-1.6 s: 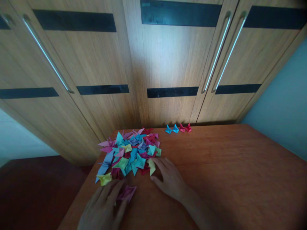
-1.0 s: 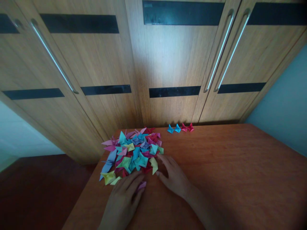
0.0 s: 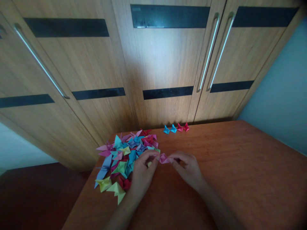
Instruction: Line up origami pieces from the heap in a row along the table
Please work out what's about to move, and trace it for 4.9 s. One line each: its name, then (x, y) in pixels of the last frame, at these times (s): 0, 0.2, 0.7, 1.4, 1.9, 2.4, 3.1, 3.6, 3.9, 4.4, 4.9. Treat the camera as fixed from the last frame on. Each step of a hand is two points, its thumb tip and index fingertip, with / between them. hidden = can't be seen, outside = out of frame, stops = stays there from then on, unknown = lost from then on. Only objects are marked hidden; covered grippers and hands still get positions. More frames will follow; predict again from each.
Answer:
pink origami boat: (164, 159) (180, 143) (195, 127) stops
left hand: (158, 157)/(160, 155) (166, 170)/(168, 160) (176, 186)/(183, 187) (177, 189)/(183, 189) stops
right hand: (171, 159)/(168, 161) (187, 145)/(185, 145) (198, 130)/(200, 130) (193, 130)/(198, 130) (186, 136)/(185, 132) (187, 135)/(187, 132) (192, 132)/(194, 129) (190, 133)/(193, 127) stops

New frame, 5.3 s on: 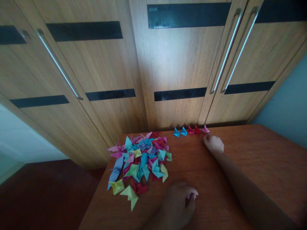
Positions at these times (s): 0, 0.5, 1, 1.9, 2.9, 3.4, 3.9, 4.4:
pale yellow origami boat: (130, 195) (130, 195) (133, 199) (178, 165) (217, 138) (213, 129) stops
left hand: (193, 198)/(200, 199) (189, 196)/(197, 193) (125, 205)/(131, 189) (169, 168)/(172, 169) (198, 162)/(200, 163) (199, 162)/(202, 165) stops
right hand: (205, 137)/(207, 135) (206, 138)/(206, 136) (201, 150)/(198, 146) (202, 151)/(197, 149) (221, 140)/(220, 141) (215, 133)/(217, 134) (214, 133)/(218, 135) (218, 138)/(219, 140)

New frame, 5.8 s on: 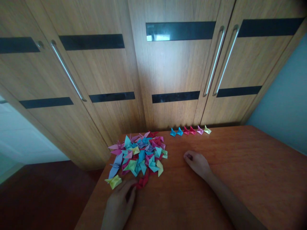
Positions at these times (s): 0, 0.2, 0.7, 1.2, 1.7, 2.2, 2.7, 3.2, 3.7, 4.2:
red origami boat: (142, 181) (143, 175) (174, 158) (173, 166) (176, 165) (229, 134) (214, 131) stops
left hand: (134, 188)/(137, 184) (136, 181)/(136, 180) (166, 161)/(170, 160) (167, 165)/(170, 161) (168, 165)/(169, 162) (183, 189)/(190, 188) (183, 188)/(190, 188) (183, 190)/(191, 189) (184, 189)/(191, 189) (182, 185)/(189, 185)
right hand: (186, 157)/(185, 159) (185, 156)/(184, 158) (178, 162)/(177, 163) (176, 166)/(176, 169) (181, 160)/(181, 164) (229, 137)/(231, 138) (215, 134)/(218, 135) (215, 133)/(219, 134) (216, 133)/(219, 134) (220, 139)/(222, 138)

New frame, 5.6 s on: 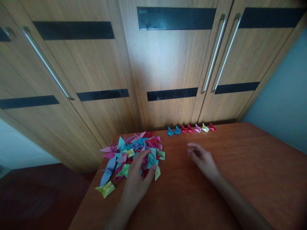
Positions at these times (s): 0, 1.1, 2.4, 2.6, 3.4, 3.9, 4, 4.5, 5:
light turquoise origami boat: (152, 161) (167, 169) (220, 127) stops
magenta origami boat: hidden hidden (146, 161) (146, 161) (146, 161) (146, 161) (146, 161) (147, 163) (156, 161)
left hand: (153, 165)/(152, 151) (162, 169)/(164, 169) (176, 194)/(185, 193) (175, 195)/(184, 193) (176, 196)/(184, 194) (150, 167)/(157, 161) (142, 163)/(149, 156) (142, 162)/(147, 159) (149, 163)/(153, 157)
right hand: (190, 152)/(188, 147) (171, 172)/(170, 173) (223, 131)/(225, 132) (221, 130)/(224, 130) (225, 130)/(228, 130) (212, 142)/(211, 142) (202, 144)/(201, 144) (178, 158)/(177, 160) (175, 163)/(173, 163)

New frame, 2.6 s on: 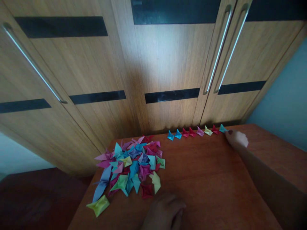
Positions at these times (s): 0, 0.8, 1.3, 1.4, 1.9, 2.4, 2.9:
magenta origami boat: (144, 171) (144, 171) (144, 171) (144, 171) (145, 175) (156, 174) (169, 184)
left hand: (178, 213)/(188, 210) (179, 214)/(188, 212) (148, 181)/(156, 173) (139, 175)/(147, 167) (139, 174)/(145, 169) (147, 177)/(151, 169) (164, 185)/(167, 184)
right hand: (225, 133)/(228, 133) (229, 133)/(233, 133) (216, 147)/(216, 147) (205, 150)/(205, 150) (180, 168)/(179, 169) (177, 176)/(175, 174) (173, 184)/(173, 185)

